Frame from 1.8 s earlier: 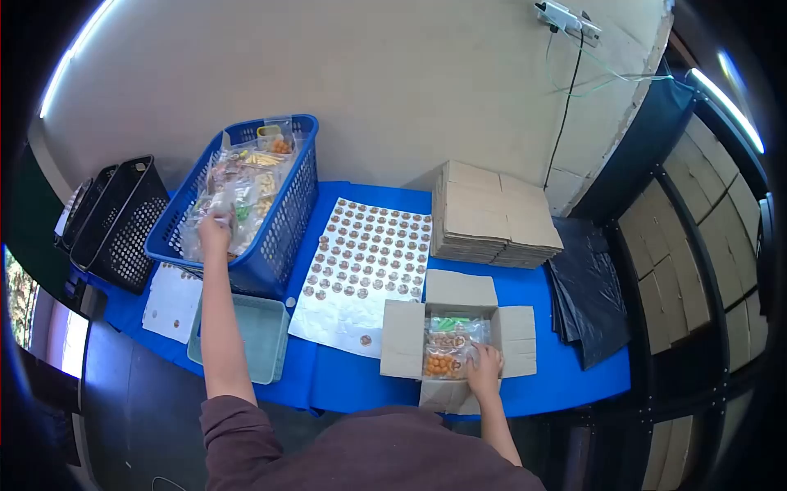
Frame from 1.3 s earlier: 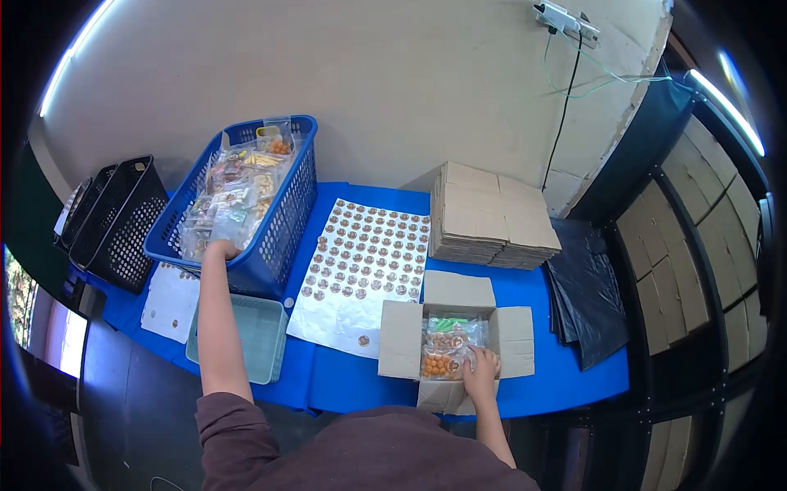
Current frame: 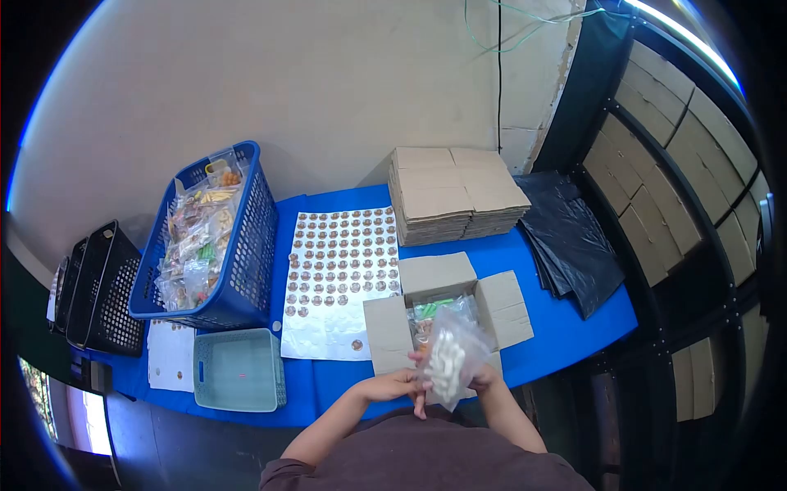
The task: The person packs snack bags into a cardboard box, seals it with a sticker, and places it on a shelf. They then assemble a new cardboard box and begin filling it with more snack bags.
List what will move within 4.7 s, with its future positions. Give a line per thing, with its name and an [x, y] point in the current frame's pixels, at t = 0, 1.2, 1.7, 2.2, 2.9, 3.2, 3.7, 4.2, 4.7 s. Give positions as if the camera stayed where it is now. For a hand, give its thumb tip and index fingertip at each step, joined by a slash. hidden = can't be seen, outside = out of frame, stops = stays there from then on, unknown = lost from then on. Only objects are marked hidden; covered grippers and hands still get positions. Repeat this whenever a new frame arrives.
clear bag of white snacks: [450, 358] [382, 330] [459, 332] [463, 332] [478, 332] [480, 317] [485, 341] [478, 327] [480, 341]
left hand: [427, 380]/[436, 392] [377, 336]/[371, 327] [461, 340]/[449, 326] [458, 333]/[446, 323] [473, 331]/[470, 330] [464, 326]/[458, 312] [479, 336]/[477, 328] [489, 337]/[469, 312] [465, 336]/[469, 326]
right hand: [457, 366]/[427, 339] [467, 350]/[468, 344] [469, 337]/[456, 324] [477, 329]/[462, 322] [488, 324]/[478, 325] [501, 303]/[484, 307] [483, 331]/[474, 316] [487, 334]/[474, 313] [489, 320]/[474, 321]

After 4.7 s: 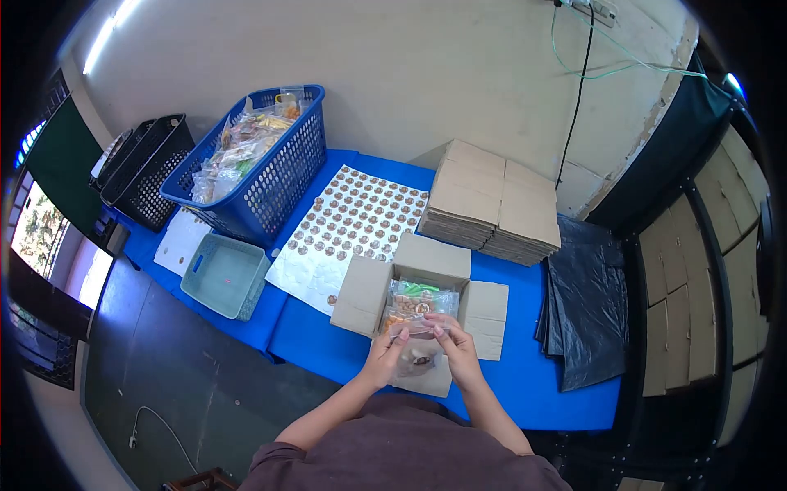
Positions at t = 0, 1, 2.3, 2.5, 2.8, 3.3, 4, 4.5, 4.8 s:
clear bag of white snacks: [418, 346] [418, 334] [427, 329] [420, 335] [423, 342] [419, 330] [429, 318] [411, 314] [407, 314]
left hand: [406, 333]/[419, 327] [410, 335]/[411, 319] [432, 352]/[422, 315] [429, 354]/[420, 319] [417, 350]/[423, 328] [411, 340]/[417, 335] [376, 328]/[376, 307] [216, 217]/[219, 207] [224, 193]/[223, 182]
right hand: [436, 330]/[423, 324] [436, 335]/[429, 329] [440, 334]/[432, 317] [432, 330]/[431, 318] [438, 338]/[435, 330] [430, 342]/[429, 323] [431, 316]/[427, 312] [394, 328]/[413, 303] [408, 323]/[423, 305]

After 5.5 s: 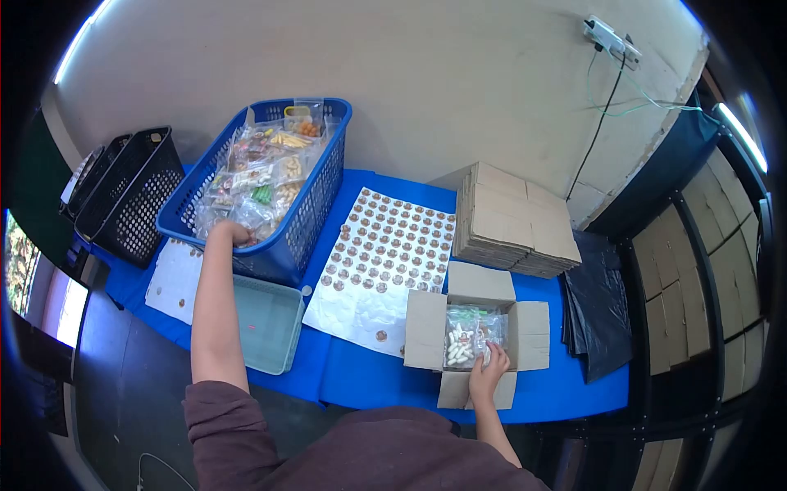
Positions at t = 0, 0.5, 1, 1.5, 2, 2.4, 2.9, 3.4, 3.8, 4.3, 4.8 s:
clear bag of pale yellow tube snacks: hidden hidden hidden [252, 194] [252, 175] [255, 183] [447, 338] [485, 347] [469, 381] [457, 359] [468, 347]
left hand: [253, 239]/[249, 232] [267, 235]/[270, 227] [254, 249]/[263, 236] [242, 188]/[240, 193] [238, 189]/[231, 176] [231, 191]/[228, 179] [413, 312]/[406, 305] [438, 351]/[433, 342] [470, 388]/[466, 357] [460, 366]/[456, 362] [472, 351]/[465, 337]
right hand: [482, 359]/[489, 345] [499, 352]/[498, 342] [495, 351]/[495, 341] [495, 352]/[494, 343] [496, 355]/[498, 345] [498, 355]/[502, 345] [509, 369]/[523, 325] [514, 357]/[518, 350] [485, 381]/[485, 363] [456, 377]/[452, 363] [481, 352]/[473, 342]

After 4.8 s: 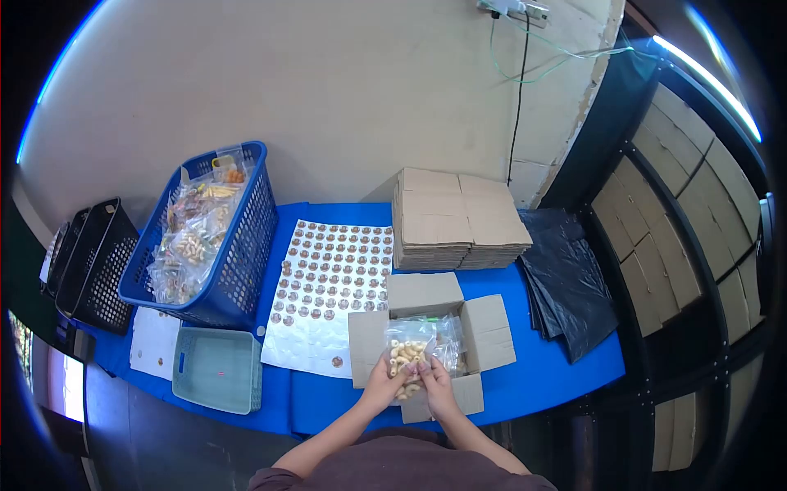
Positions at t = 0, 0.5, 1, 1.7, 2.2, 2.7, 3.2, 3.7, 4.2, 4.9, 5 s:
clear bag of pale yellow tube snacks: [408, 361] [397, 343] [392, 336] [392, 359] [423, 364] [433, 403] [424, 405] [425, 374] [417, 393] [370, 399] [395, 366]
left hand: [411, 365]/[405, 351] [384, 336]/[381, 330] [383, 341]/[383, 330] [381, 360]/[386, 356] [412, 396]/[412, 348] [435, 402]/[432, 374] [410, 373]/[421, 373] [426, 385]/[416, 356] [401, 381]/[409, 373] [360, 419]/[353, 403] [357, 422]/[344, 405]
right hand: [422, 364]/[416, 354] [404, 349]/[400, 339] [395, 337]/[393, 328] [399, 363]/[386, 356] [441, 363]/[429, 349] [435, 378]/[437, 356] [442, 367]/[429, 367] [425, 371]/[425, 351] [436, 358]/[416, 359] [375, 393]/[368, 388] [401, 362]/[395, 350]

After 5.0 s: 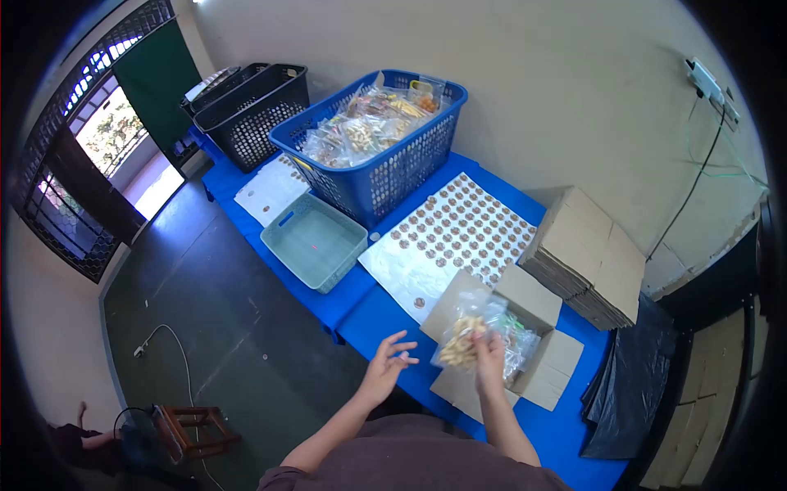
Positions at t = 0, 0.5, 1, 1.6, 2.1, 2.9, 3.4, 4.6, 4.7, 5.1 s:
clear bag of pale yellow tube snacks: [467, 335] [512, 348] [513, 343] [503, 342] [503, 342] [503, 342] [503, 342] [503, 342] [503, 342] [510, 343]
clear bag of pale yellow tube snacks: [359, 133] [359, 133] [359, 133] [359, 133] [359, 133] [359, 133] hidden [376, 216] [381, 232] [439, 295]
left hand: [404, 353]/[404, 333] [432, 349]/[427, 322] [420, 330]/[423, 315] [333, 227]/[336, 214] [276, 143]/[283, 136] [289, 136]/[293, 135] [287, 136]/[293, 133] [326, 204]/[337, 190] [347, 210]/[367, 207] [428, 302]/[431, 280]
right hand: [477, 333]/[479, 322] [494, 359]/[507, 341] [507, 353]/[537, 335] [480, 307]/[503, 283] [363, 205]/[376, 177] [329, 142]/[331, 139] [364, 129]/[368, 130] [386, 215]/[371, 197] [388, 233]/[373, 215] [512, 350]/[529, 329]

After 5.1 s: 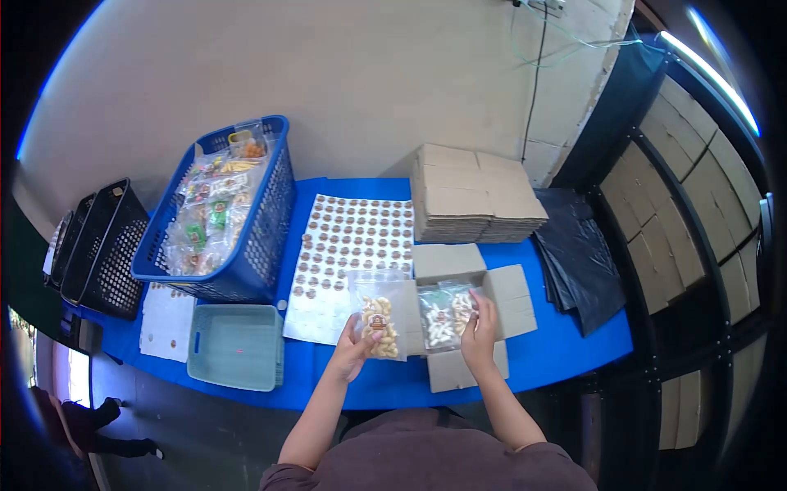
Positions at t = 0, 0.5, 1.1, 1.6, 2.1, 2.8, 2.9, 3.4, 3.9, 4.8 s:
clear bag of pale yellow tube snacks: [378, 319] [401, 328] [285, 303] [189, 258] hidden hidden hidden hidden hidden hidden
clear bag of green snacks: [219, 212] [219, 212] [219, 212] [219, 212] [219, 212] [191, 181] [187, 167] [314, 333] [353, 357] [448, 360]
left hand: [378, 334]/[362, 312] [410, 342]/[401, 322] [285, 323]/[289, 303] [159, 238]/[151, 249] [204, 199]/[205, 200] [193, 190]/[190, 186] [185, 197]/[185, 189] [316, 377]/[310, 354] [349, 349]/[339, 337] [460, 357]/[447, 345]
right hand: [474, 317]/[475, 292] [469, 346]/[472, 330] [453, 334]/[451, 319] [450, 307]/[451, 295] [437, 326]/[441, 316] [422, 321]/[425, 309] [422, 314]/[425, 302] [317, 352]/[318, 341] [443, 346]/[449, 322] [473, 378]/[468, 368]

